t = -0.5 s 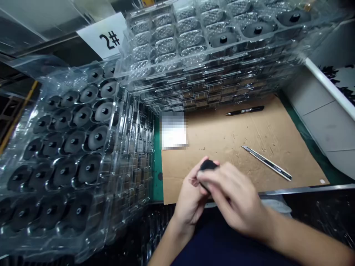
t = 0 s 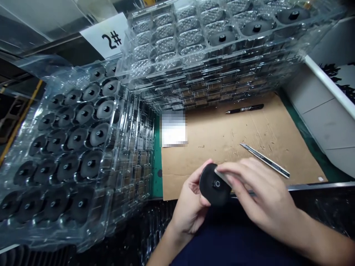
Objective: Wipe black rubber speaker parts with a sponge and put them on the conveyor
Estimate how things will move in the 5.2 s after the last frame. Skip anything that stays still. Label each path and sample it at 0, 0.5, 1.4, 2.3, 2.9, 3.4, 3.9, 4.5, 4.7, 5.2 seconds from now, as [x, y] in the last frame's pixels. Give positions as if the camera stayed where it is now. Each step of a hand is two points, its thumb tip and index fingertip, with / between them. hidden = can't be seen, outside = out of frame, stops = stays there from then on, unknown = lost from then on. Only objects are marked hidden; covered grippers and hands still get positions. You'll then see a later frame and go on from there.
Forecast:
black rubber speaker part: [215, 185] [212, 181] [207, 174] [205, 184] [203, 190] [211, 194] [204, 201] [201, 179] [198, 177] [208, 182]
cream wedge sponge: [223, 176] [214, 179] [196, 186] [195, 189] hidden hidden [191, 181] [221, 157] [191, 189] [210, 168]
right hand: [228, 190]/[212, 182] [213, 182]/[199, 179] [217, 200]/[199, 188] [209, 184]/[194, 188] [221, 193]/[214, 193] [218, 188]/[200, 183] [208, 182]/[193, 184] [222, 164]/[214, 153] [204, 194]/[186, 186] [221, 183]/[206, 176]

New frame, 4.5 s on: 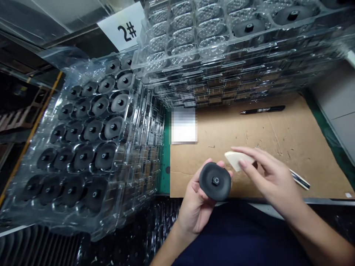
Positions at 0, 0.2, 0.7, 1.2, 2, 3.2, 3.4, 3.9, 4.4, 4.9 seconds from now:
black rubber speaker part: [215, 182] [212, 178] [223, 186] [222, 182] [221, 177] [220, 194] [219, 194] [221, 190] [216, 184] [211, 178]
cream wedge sponge: [237, 160] [207, 192] [227, 171] [203, 174] [209, 181] [251, 190] [252, 190] [256, 180] [224, 175] [238, 175]
left hand: [206, 191]/[211, 163] [213, 186]/[208, 160] [218, 196]/[214, 164] unknown
right hand: [237, 168]/[229, 154] [220, 199]/[201, 189] [239, 189]/[223, 180] [225, 180]/[209, 176] [232, 191]/[217, 177] [250, 189]/[240, 179] [251, 190]/[241, 179] [255, 191]/[244, 175] [235, 184]/[216, 178] [240, 172]/[233, 168]

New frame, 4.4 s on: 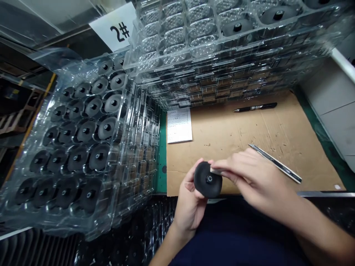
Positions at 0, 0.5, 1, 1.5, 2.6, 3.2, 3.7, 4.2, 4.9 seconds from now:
black rubber speaker part: [209, 180] [204, 175] [212, 180] [208, 177] [205, 181] [209, 189] [214, 193] [209, 189] [202, 185]
cream wedge sponge: [215, 170] [232, 171] [242, 163] [229, 201] [212, 192] [233, 178] [216, 180] [190, 183] [197, 177]
left hand: [213, 187]/[201, 161] [203, 178]/[199, 158] [215, 188]/[205, 162] [213, 189]/[201, 160] [206, 193]/[199, 161] [197, 192]/[208, 168] [204, 196]/[214, 175] unknown
right hand: [226, 179]/[208, 174] [234, 168]/[227, 165] [242, 170]/[232, 157] [234, 190]/[220, 186] [222, 200]/[205, 195] [236, 172]/[228, 167] [223, 188]/[205, 184] [215, 182]/[198, 180] [219, 184]/[206, 168]

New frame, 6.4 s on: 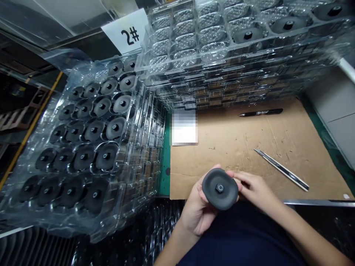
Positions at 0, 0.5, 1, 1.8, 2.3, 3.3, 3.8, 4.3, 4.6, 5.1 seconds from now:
black rubber speaker part: [220, 188] [207, 178] [215, 182] [215, 175] [207, 124] [215, 40] stops
cream wedge sponge: [223, 183] [237, 176] [232, 170] stops
silver utility knife: [283, 170] [283, 170] [283, 170] [262, 177] [295, 157] [295, 153] [297, 155] stops
black rubber speaker part: hidden hidden hidden hidden hidden hidden hidden hidden [265, 198] [227, 181]
left hand: [207, 191]/[219, 168] [205, 187]/[203, 162] [196, 178]/[216, 164] [229, 193]/[201, 162] [207, 117]/[206, 125] [207, 166]/[213, 160] [206, 168]/[210, 161] [221, 163]/[229, 157] [239, 169]/[272, 202] [217, 185]/[224, 163]
right hand: [236, 179]/[229, 176] [240, 179]/[228, 173] [257, 164]/[252, 153] [259, 181]/[252, 170] [276, 152]/[275, 147] [279, 151]/[274, 142] unknown

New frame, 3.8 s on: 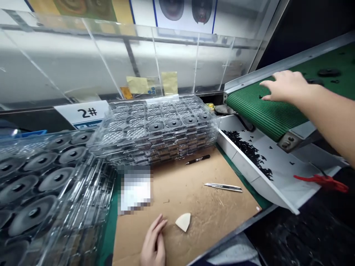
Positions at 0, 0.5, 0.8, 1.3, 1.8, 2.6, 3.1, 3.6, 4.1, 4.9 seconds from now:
cream wedge sponge: [184, 222] [184, 222] [184, 222] [184, 222] [184, 222] [156, 230] [155, 240] [155, 250] [194, 226] [163, 258]
black rubber speaker part: hidden hidden [199, 238] [173, 236] [161, 243] [173, 246] [173, 261] [173, 248] [172, 237] [167, 245]
left hand: [163, 234]/[167, 223] [169, 219]/[177, 209] [182, 219]/[209, 240] [163, 245]/[172, 217] [149, 256]/[158, 227] [170, 249]/[166, 224] [176, 256]/[180, 231] unknown

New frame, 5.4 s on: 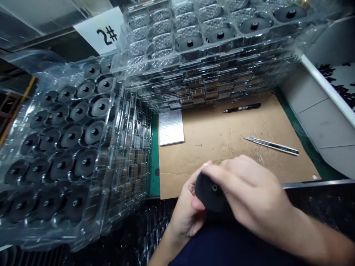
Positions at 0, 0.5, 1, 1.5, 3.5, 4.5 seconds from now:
cream wedge sponge: [207, 174] [211, 156] [233, 161] [193, 164] [193, 162] [184, 185]
black rubber speaker part: [212, 190] [211, 188] [210, 186] hidden hidden [199, 175]
left hand: [204, 198]/[208, 165] [198, 196]/[212, 169] [197, 193]/[212, 165] unknown
right hand: [222, 186]/[207, 176] [221, 161]/[207, 159] [236, 168]/[226, 160] [214, 175]/[200, 169] [210, 166]/[197, 167] [207, 198]/[189, 186]

